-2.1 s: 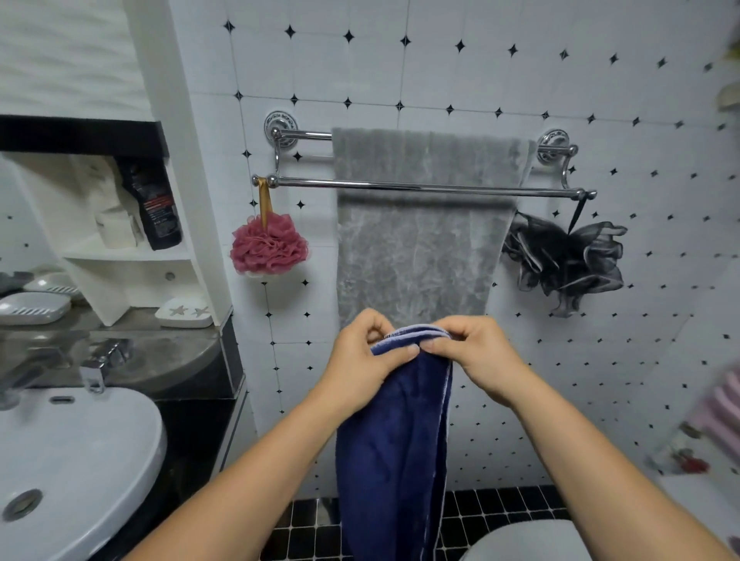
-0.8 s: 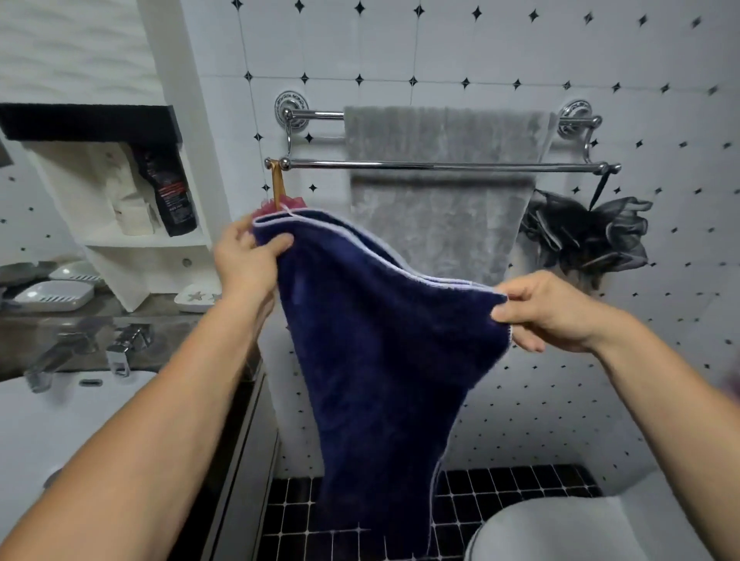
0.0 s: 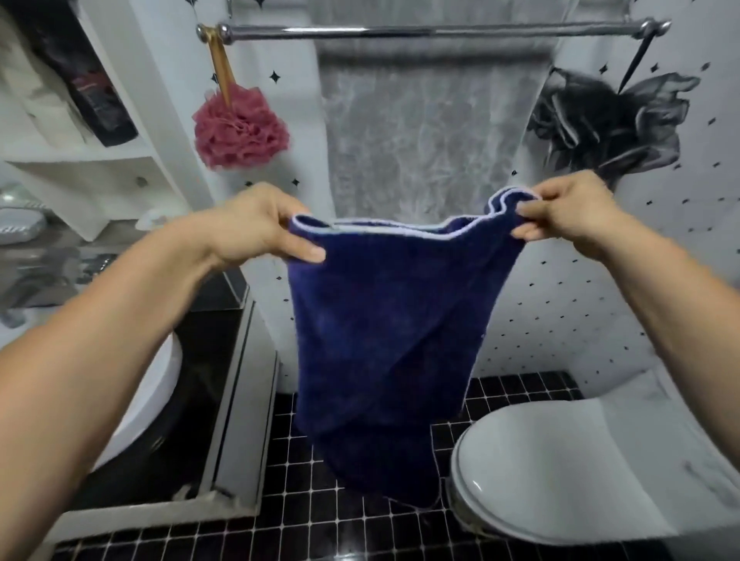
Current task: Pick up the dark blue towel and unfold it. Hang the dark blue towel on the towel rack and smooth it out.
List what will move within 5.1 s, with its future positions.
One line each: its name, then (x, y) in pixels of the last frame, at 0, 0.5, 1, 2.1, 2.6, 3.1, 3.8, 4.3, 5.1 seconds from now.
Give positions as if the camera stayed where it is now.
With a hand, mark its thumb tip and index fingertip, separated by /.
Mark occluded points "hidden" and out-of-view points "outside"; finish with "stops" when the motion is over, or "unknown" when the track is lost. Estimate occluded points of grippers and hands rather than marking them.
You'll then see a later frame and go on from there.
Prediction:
dark blue towel: (387, 341) (385, 318) (387, 297) (440, 146) (442, 135) (432, 142) (441, 153) (436, 161) (433, 169)
left hand: (315, 272)/(312, 256) (315, 232)/(330, 212) (296, 181)/(297, 173) (330, 55)/(327, 20) outside (339, 17)/(312, 39) (342, 112)/(335, 140) (352, 215)/(344, 237) (365, 239)/(358, 225)
right hand: (512, 211)/(511, 214) (511, 199)/(508, 197) (531, 180)/(529, 187) (547, 41)/(550, 17) outside (549, 5)/(550, 37) (538, 120)/(526, 160) (509, 206)/(508, 233) (499, 229)/(498, 227)

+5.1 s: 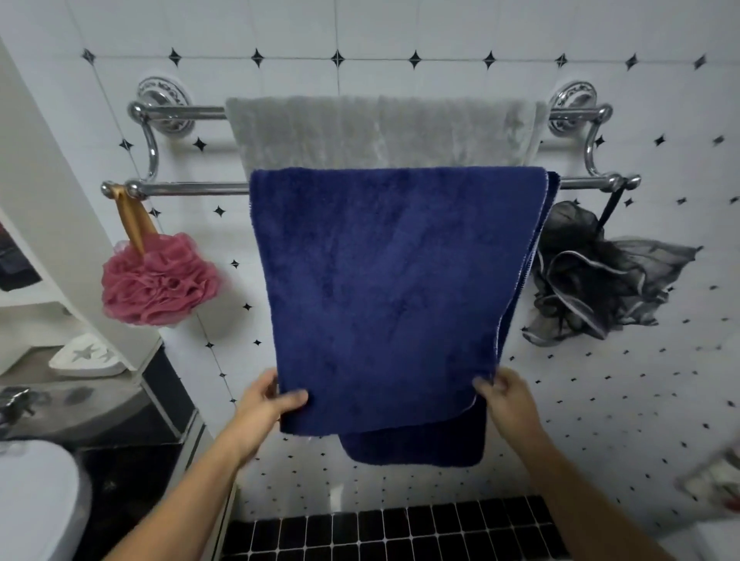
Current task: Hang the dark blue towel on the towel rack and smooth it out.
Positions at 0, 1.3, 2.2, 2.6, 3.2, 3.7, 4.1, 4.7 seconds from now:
dark blue towel: (393, 307) (384, 317) (372, 309) (386, 295) (401, 302) (377, 317) (371, 315) (373, 297)
left hand: (308, 396)/(303, 374) (258, 169)/(279, 185) (260, 201)/(266, 202) (261, 192)/(257, 194) (265, 178)/(269, 194) (252, 162)/(245, 187) (254, 208)/(260, 217) (247, 187)/(235, 196)
right hand: (474, 377)/(473, 376) (527, 175)/(531, 199) (522, 163)/(530, 158) (521, 169)/(533, 153) (542, 187)/(541, 196) (505, 191)/(515, 203) (513, 190)/(505, 207) (522, 198)/(537, 212)

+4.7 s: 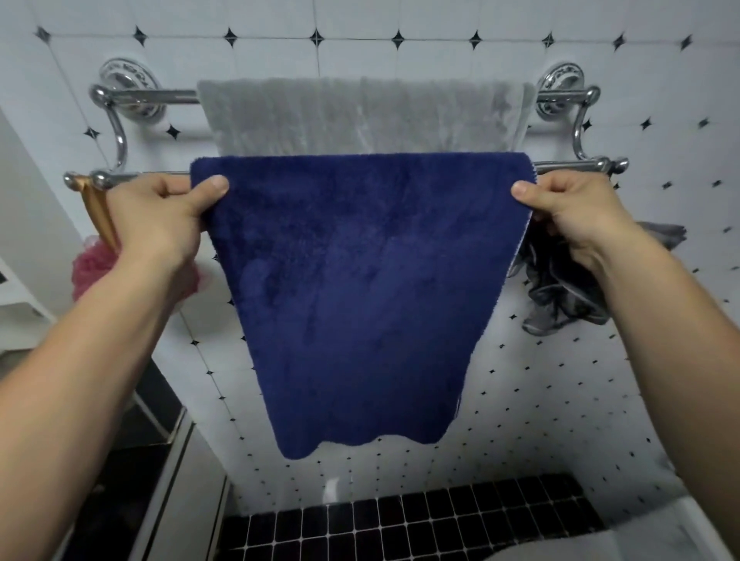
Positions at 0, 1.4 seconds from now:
dark blue towel: (361, 289) (375, 291)
left hand: (224, 176)/(212, 186) (314, 410)/(306, 376)
right hand: (512, 184)/(527, 198) (445, 410)/(447, 396)

